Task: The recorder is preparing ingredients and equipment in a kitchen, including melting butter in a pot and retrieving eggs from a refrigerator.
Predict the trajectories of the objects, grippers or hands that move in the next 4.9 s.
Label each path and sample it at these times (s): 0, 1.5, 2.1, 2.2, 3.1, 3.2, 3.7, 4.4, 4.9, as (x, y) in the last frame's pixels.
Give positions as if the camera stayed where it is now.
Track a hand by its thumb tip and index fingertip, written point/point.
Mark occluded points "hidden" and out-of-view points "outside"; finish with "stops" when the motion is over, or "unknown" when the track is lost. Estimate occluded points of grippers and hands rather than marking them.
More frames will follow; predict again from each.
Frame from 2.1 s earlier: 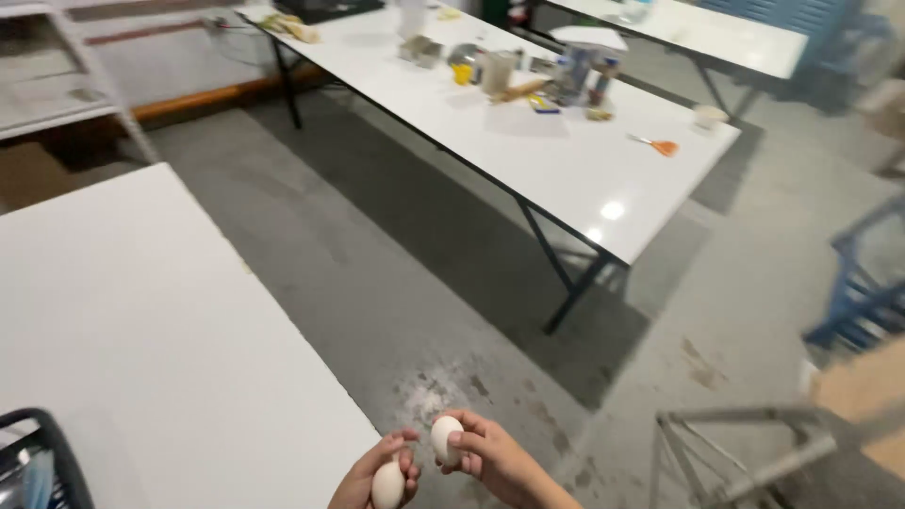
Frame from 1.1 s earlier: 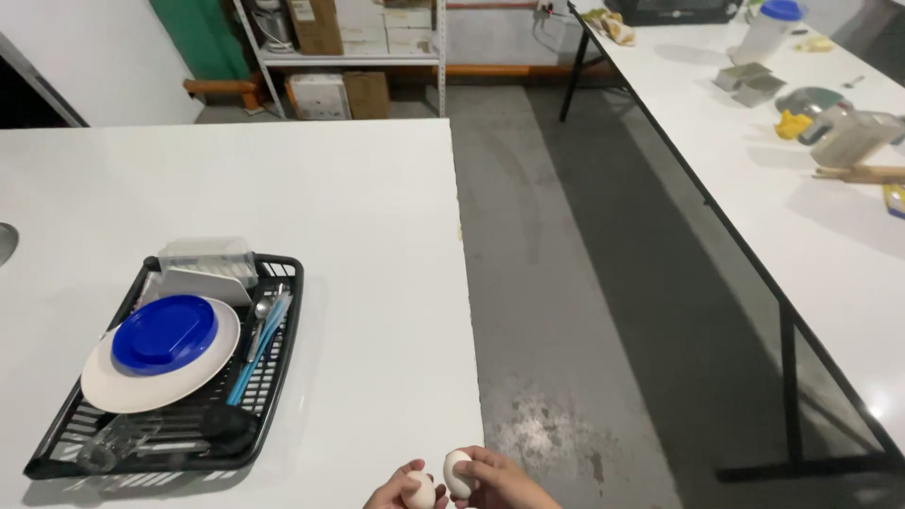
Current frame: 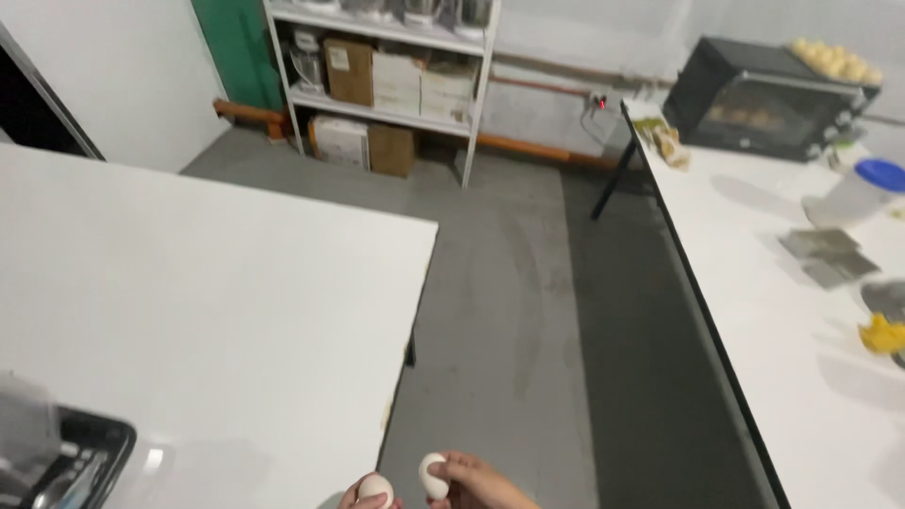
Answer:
white egg: (375, 491) (249, 363) (216, 379) (217, 379) (261, 349) (262, 326) (304, 284) (344, 243) (345, 240)
white egg: (434, 475) (249, 340) (212, 357) (213, 357) (260, 328) (263, 305) (315, 264) (342, 255) (341, 253)
cream plate: outside outside outside outside outside outside (297, 279) (334, 284) (331, 266)
left hand: (382, 484)/(375, 468) (268, 362)/(228, 356) outside outside outside outside (270, 310)/(267, 313) (319, 320)/(322, 328) (311, 309)/(306, 319)
right hand: (436, 451)/(426, 454) (249, 327)/(244, 356) (203, 343)/(211, 371) (203, 344)/(212, 371) (256, 315)/(252, 342) (265, 294)/(255, 317) (313, 273)/(316, 264) (347, 267)/(341, 254) (345, 270)/(331, 237)

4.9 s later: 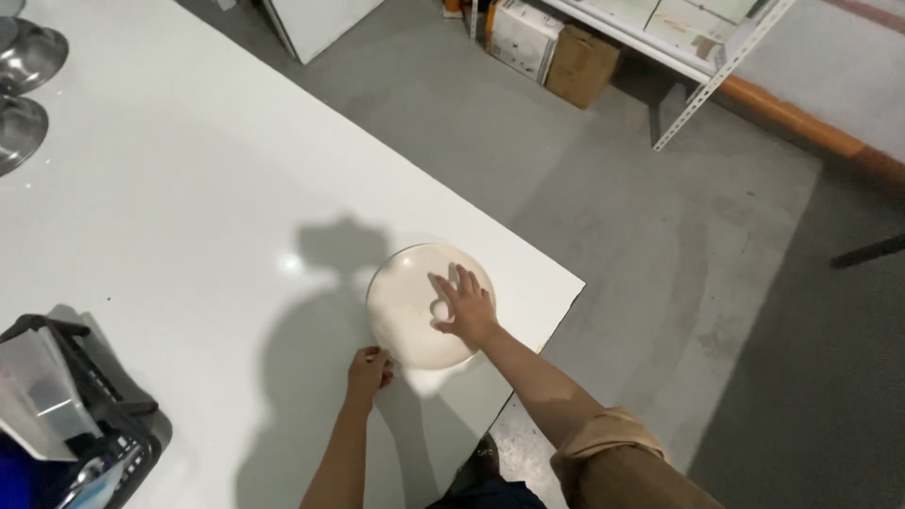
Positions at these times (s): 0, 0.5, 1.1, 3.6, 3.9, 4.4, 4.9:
left hand: (387, 349)/(382, 350) (316, 445)/(314, 434) outside outside outside unknown
right hand: (438, 331)/(438, 277) (505, 300)/(519, 283) (355, 452)/(350, 430) outside outside outside unknown

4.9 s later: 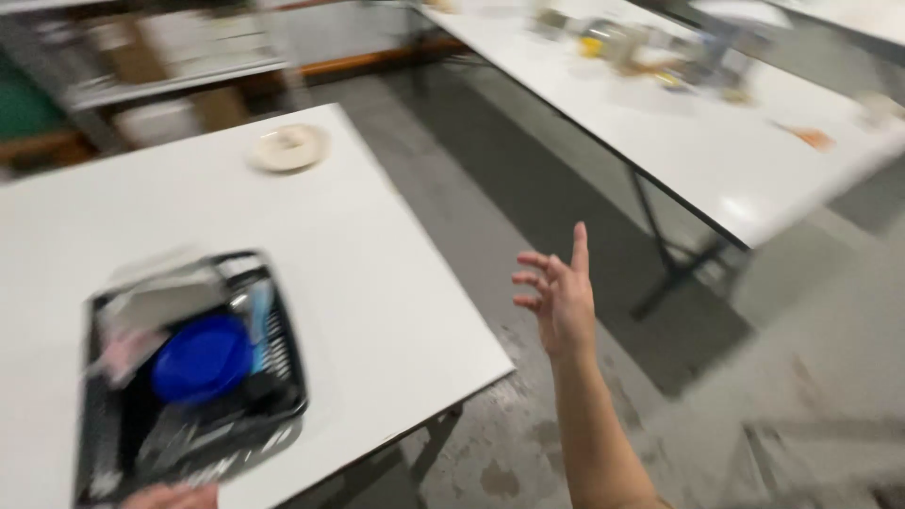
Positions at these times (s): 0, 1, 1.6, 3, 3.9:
right hand: (559, 263)/(585, 229) outside outside outside unknown

